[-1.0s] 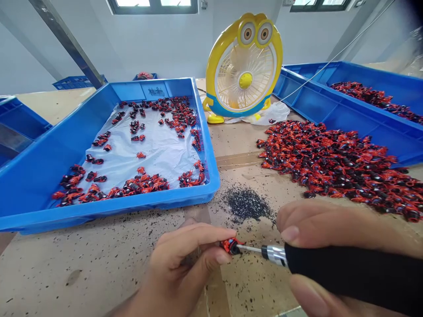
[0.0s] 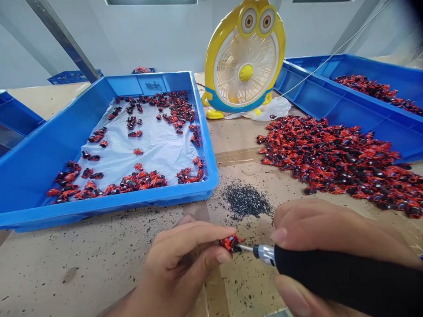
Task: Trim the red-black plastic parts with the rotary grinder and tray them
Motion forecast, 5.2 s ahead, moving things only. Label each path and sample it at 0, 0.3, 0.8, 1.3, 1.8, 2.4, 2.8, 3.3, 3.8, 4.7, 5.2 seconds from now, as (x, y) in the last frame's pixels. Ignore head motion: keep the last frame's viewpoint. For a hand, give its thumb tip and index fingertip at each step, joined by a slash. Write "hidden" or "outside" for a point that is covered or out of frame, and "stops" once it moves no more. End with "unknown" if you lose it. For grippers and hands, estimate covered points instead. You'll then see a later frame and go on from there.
black rotary grinder handpiece: (337, 276) (334, 274) (329, 272) (334, 272) (329, 269) (340, 269) (352, 272) (346, 278) (336, 295) (325, 297) (328, 299)
left hand: (227, 244)/(239, 238) (229, 244)/(239, 237) (228, 245)/(238, 238) (228, 242)/(238, 237) (228, 243)/(237, 238) (228, 243)/(237, 239) (225, 241)/(239, 238) (230, 244)/(242, 240) (230, 250)/(247, 242) (237, 256)/(248, 245) (236, 253)/(248, 244)
right hand: (276, 268)/(280, 245) (265, 266)/(271, 239) (254, 264)/(271, 237) (265, 256)/(274, 240) (265, 271)/(273, 237) (261, 296)/(282, 246) (298, 290)/(306, 243) (265, 298)/(293, 261) (256, 290)/(280, 271) (235, 313)/(262, 274) (245, 300)/(270, 275)

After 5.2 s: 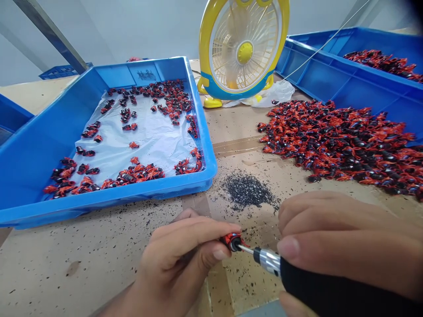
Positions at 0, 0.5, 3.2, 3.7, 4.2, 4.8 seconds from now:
black rotary grinder handpiece: (337, 293) (329, 294) hidden (399, 258) (366, 265) (354, 259)
small red-black plastic part: (233, 240) (231, 241) (222, 237) (227, 238) (231, 240) (230, 236)
left hand: (234, 244)/(248, 235) (235, 245)/(245, 234) (221, 237)/(225, 229) (227, 239)/(230, 230) (235, 246)/(235, 233) (226, 237)/(240, 234)
right hand: (244, 294)/(272, 268) outside/(259, 279) (299, 219)/(306, 199) (297, 255)/(313, 229) (267, 277)/(279, 244) (254, 265)/(268, 231)

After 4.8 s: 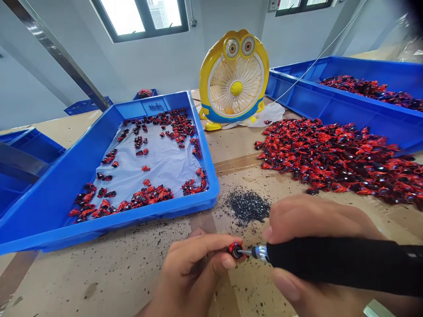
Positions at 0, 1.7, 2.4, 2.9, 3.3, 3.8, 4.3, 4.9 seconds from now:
black rotary grinder handpiece: (330, 261) (273, 217) (269, 221) (286, 236) (290, 248) (279, 220) (316, 227) (310, 260)
small red-black plastic part: hidden hidden hidden hidden hidden (129, 166) (172, 230) (207, 250)
left hand: (233, 251)/(245, 247) (340, 61)/(313, 75) unknown
right hand: (255, 273)/(265, 241) (206, 230)/(226, 223) (210, 249)/(221, 240) (242, 293)/(245, 247) (254, 264)/(258, 258) (249, 225)/(246, 223) (243, 224)/(246, 229) (246, 281)/(257, 238)

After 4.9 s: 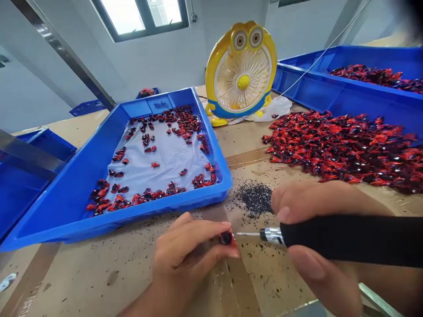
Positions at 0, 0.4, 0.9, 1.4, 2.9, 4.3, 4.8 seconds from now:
black rotary grinder handpiece: (340, 237) (322, 263) (312, 278) (290, 278) (285, 286) (295, 288) (302, 290)
small red-black plastic part: (226, 238) (227, 249) (224, 248) (226, 252) stops
left hand: (243, 245)/(231, 231) (242, 255)/(232, 238) (234, 253)/(228, 240) (233, 253)/(231, 243) (239, 256)/(231, 247) (235, 249)/(228, 245) (225, 245)/(229, 247)
right hand: (275, 260)/(281, 222) (233, 291)/(256, 244) (225, 301)/(248, 255) (235, 272)/(264, 274) (253, 274)/(266, 276) (240, 283)/(252, 273) outside/(247, 272)

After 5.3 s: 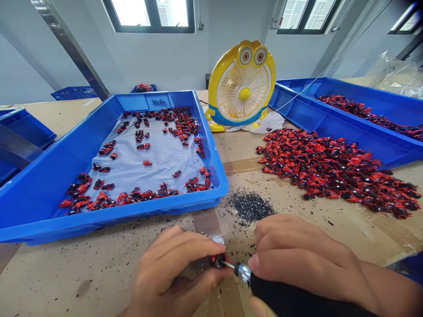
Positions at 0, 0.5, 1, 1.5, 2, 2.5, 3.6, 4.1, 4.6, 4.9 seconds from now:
left hand: (221, 252)/(221, 257) (223, 255)/(224, 258) (224, 253)/(224, 258) (228, 258)/(223, 258) (233, 259)/(223, 258) (233, 259)/(224, 256) (226, 260)/(223, 257) (224, 257)/(223, 253) (227, 250)/(224, 255) (228, 256)/(226, 258)
right hand: outside/(234, 285) outside/(233, 285) (257, 277)/(252, 276) outside/(232, 287) outside/(239, 286) (259, 287)/(256, 282) (255, 283)/(258, 278) (226, 310)/(241, 275) (263, 295)/(255, 273) (258, 298)/(255, 273)

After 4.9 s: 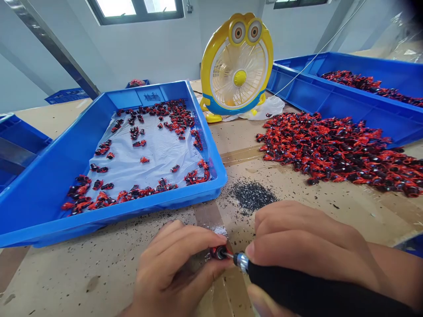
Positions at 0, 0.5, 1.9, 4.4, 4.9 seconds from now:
black rotary grinder handpiece: (300, 290) (303, 290) (323, 283) (341, 243) (344, 263)
left hand: (228, 247)/(225, 250) (232, 246)/(227, 248) (238, 254)/(222, 248) (233, 259)/(224, 247) (229, 255)/(224, 242)
right hand: (257, 290)/(254, 263) outside/(240, 262) (225, 309)/(254, 260) (283, 254)/(278, 222) (262, 274)/(270, 246)

